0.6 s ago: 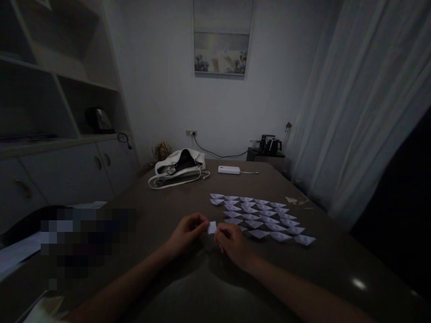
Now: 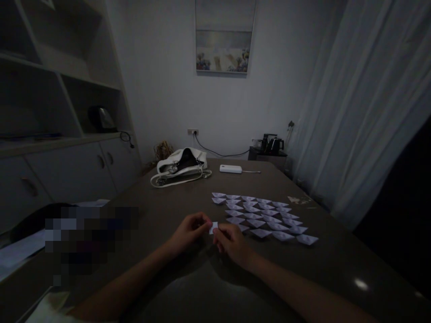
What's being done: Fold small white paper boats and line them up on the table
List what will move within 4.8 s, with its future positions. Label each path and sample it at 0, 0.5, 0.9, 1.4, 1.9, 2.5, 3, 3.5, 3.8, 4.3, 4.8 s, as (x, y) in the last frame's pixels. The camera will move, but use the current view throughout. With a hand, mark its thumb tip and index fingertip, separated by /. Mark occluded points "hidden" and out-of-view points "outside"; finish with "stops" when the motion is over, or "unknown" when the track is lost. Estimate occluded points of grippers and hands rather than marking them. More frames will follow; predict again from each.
left hand: (214, 224)/(211, 227) (215, 227)/(213, 237) (215, 225)/(212, 234) (215, 228)/(213, 232) (214, 226)/(212, 229) (215, 229)/(213, 231) (215, 229)/(213, 232) (215, 228)/(214, 231) (215, 229)/(213, 231) (214, 227)/(213, 230) (211, 222)/(210, 224)
right hand: (213, 228)/(216, 244) (213, 228)/(217, 244) (214, 228)/(216, 241) (216, 227)/(216, 228) (216, 229)/(216, 231) (216, 228)/(216, 229) (216, 229)/(217, 231) (217, 228)/(217, 231) (217, 228)/(217, 230) (218, 228)/(218, 229) (220, 224)/(220, 227)

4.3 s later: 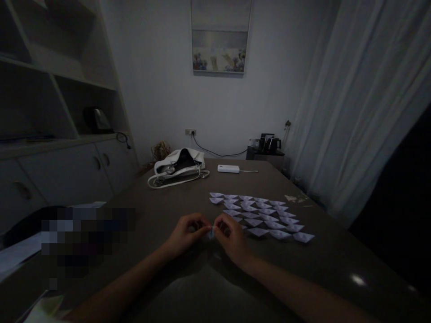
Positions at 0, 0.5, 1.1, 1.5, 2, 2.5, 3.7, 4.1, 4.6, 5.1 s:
small white folded paper boat: (211, 233) (211, 229) (210, 224) (209, 222) (209, 220) (211, 224) (207, 224) (207, 225) (209, 224) (211, 224)
left hand: (211, 226)/(210, 230) (209, 221)/(207, 224) (206, 217)/(203, 219) (205, 214)/(201, 216) (204, 213)/(199, 216) (210, 221)/(209, 219) (211, 226)/(203, 223) (212, 227)/(207, 223) (211, 225)/(210, 228) (212, 225)/(208, 232)
right hand: (215, 228)/(215, 229) (217, 224)/(218, 227) (219, 224)/(219, 227) (219, 225)/(219, 228) (220, 225)/(220, 228) (220, 224)/(220, 227) (209, 228)/(210, 233) (210, 227)/(214, 236) (212, 226)/(214, 232) (211, 223)/(211, 239)

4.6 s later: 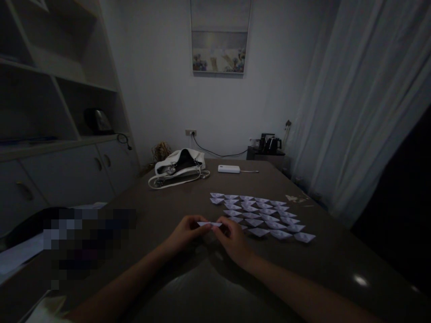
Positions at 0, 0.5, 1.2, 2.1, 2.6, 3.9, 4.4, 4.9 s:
small white folded paper boat: (209, 224) (211, 224) (212, 225) (212, 230) (210, 225) (212, 231) (213, 233) (211, 228)
left hand: (212, 225)/(210, 228) (212, 226)/(209, 232) (213, 227)/(209, 233) (215, 230)/(211, 237) (212, 224)/(206, 231) (212, 229)/(208, 235) stops
right hand: (213, 226)/(215, 232) (212, 224)/(212, 240) (213, 224)/(212, 241) (212, 225)/(219, 248) (213, 224)/(215, 245) (218, 218)/(216, 247) (219, 218)/(215, 249) (210, 227)/(211, 248)

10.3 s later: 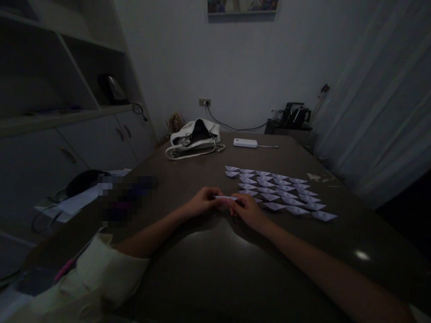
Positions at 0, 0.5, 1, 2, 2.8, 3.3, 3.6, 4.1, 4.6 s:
left hand: (227, 200)/(225, 204) (229, 196)/(223, 202) (225, 191)/(220, 198) (226, 195)/(224, 197) (228, 199)/(226, 201) (228, 199)/(228, 200) (227, 195)/(225, 198) (227, 197)/(224, 201) (226, 192)/(221, 200)
right hand: (226, 200)/(228, 208) (232, 192)/(229, 207) (229, 195)/(225, 204) (226, 199)/(225, 205) (223, 205)/(225, 214) (228, 199)/(229, 209) (230, 193)/(227, 202) stops

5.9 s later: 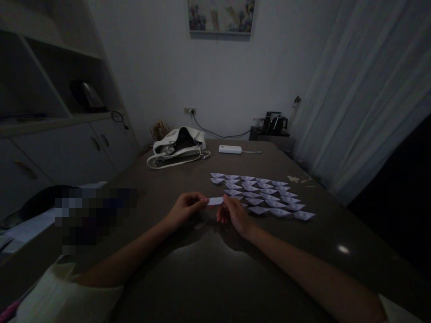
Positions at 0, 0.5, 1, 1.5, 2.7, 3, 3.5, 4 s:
right hand: (224, 194)/(218, 217) (224, 194)/(219, 218) (216, 204)/(212, 216) (216, 201)/(213, 213) (214, 201)/(213, 210) (214, 202)/(215, 209) (212, 207)/(213, 207) (212, 206)/(212, 208)

